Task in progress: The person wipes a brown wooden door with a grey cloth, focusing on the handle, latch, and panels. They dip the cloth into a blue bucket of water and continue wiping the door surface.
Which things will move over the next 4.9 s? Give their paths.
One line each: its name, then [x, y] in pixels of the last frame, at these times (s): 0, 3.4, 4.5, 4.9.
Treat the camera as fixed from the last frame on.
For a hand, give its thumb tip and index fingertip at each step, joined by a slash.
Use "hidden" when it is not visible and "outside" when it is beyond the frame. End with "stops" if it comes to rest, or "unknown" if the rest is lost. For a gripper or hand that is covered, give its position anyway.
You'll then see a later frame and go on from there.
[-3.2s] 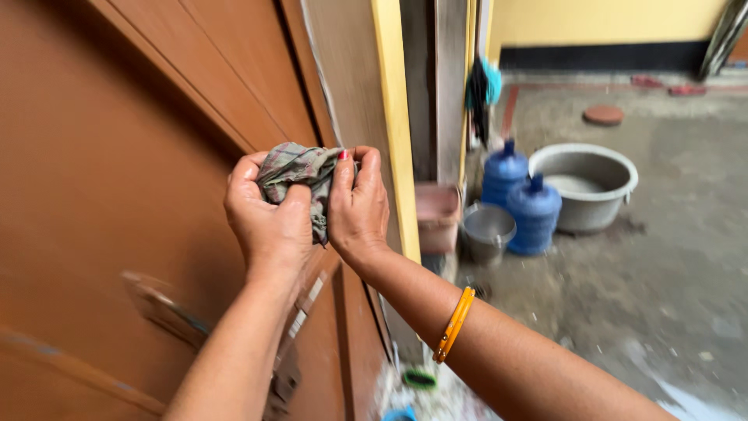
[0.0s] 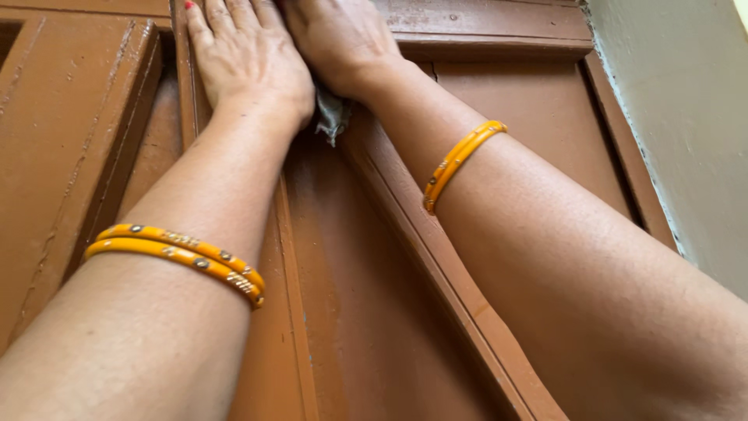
grey cloth: [331, 115] [394, 124] [460, 37] [374, 18]
left hand: [285, 55]/outside [316, 64]/outside [353, 81]/[346, 17] [357, 81]/[353, 18]
right hand: [296, 2]/[305, 6] [346, 11]/[346, 2] [458, 22]/[469, 3] [383, 26]/outside

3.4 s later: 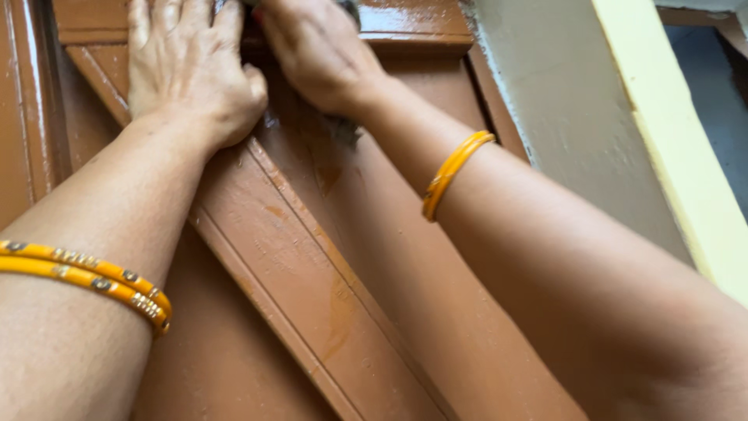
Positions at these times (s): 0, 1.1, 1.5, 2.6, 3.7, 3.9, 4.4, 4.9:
grey cloth: [342, 126] [403, 31] [309, 16] [366, 40] [344, 21] [458, 58] [460, 73] [338, 93]
left hand: [249, 69]/outside [292, 84]/[277, 15] [297, 84]/[285, 17] [304, 88]/[279, 15] [287, 31]/[249, 3] [304, 71]/[268, 25] [305, 90]/[287, 49] [284, 51]/[265, 34]
right hand: [276, 9]/outside [398, 17]/outside [320, 24]/outside [359, 14]/outside [356, 28]/outside [455, 36]/[466, 15] [445, 69]/[469, 82] [299, 78]/[300, 88]

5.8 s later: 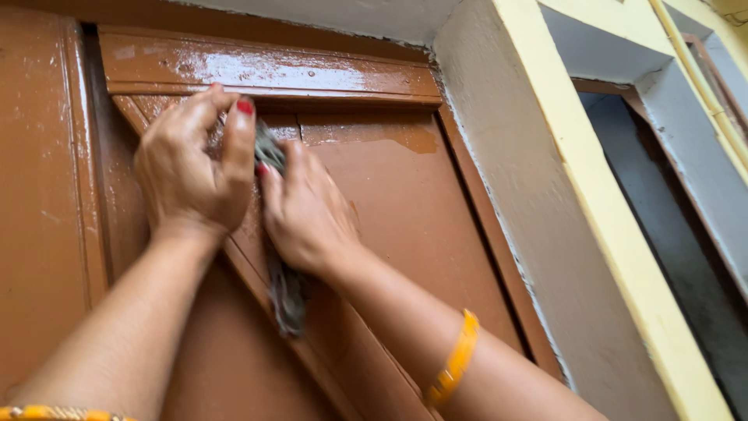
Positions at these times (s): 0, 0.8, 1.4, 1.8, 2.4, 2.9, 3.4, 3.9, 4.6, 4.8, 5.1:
grey cloth: [273, 187] [266, 180] [178, 91] [200, 266] hidden hidden hidden hidden [180, 277] [171, 229] [168, 240]
left hand: [240, 114]/[232, 103] [214, 150]/[206, 109] [195, 122]/[175, 103] [166, 127]/[167, 143] [223, 129]/[197, 108] [143, 130]/[123, 105] [179, 194]/[145, 137] [202, 225]/[177, 178] [140, 306]/[137, 216] [158, 322]/[136, 237] [151, 351]/[150, 271]
right hand: [268, 167]/[282, 145] [262, 164]/[283, 142] [188, 123]/[201, 74] [216, 250]/[201, 227] [173, 206]/[161, 168] [196, 244]/[176, 226] [149, 196]/[142, 169] [221, 263]/[212, 246] [203, 266]/[171, 239] [173, 237]/[147, 225] [188, 289]/[150, 256]

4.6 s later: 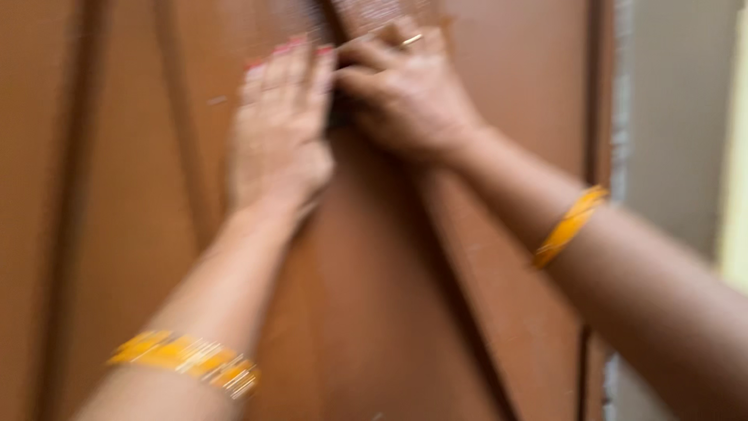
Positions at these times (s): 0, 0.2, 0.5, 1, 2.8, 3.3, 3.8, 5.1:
grey cloth: [340, 108] [342, 63] [340, 72] [301, 74] [342, 165] [328, 185] [316, 201] [375, 260]
left hand: [309, 123]/[322, 44] [315, 140]/[315, 63] [307, 161]/[316, 97] [298, 181]/[306, 120] [309, 170]/[306, 141] [283, 189]/[283, 152] [311, 217]/[292, 172] [372, 279]/[357, 232]
right hand: [357, 104]/[341, 72] [342, 71]/[325, 54] [346, 119]/[326, 83] [318, 90]/[302, 51] [313, 219]/[308, 168] unknown

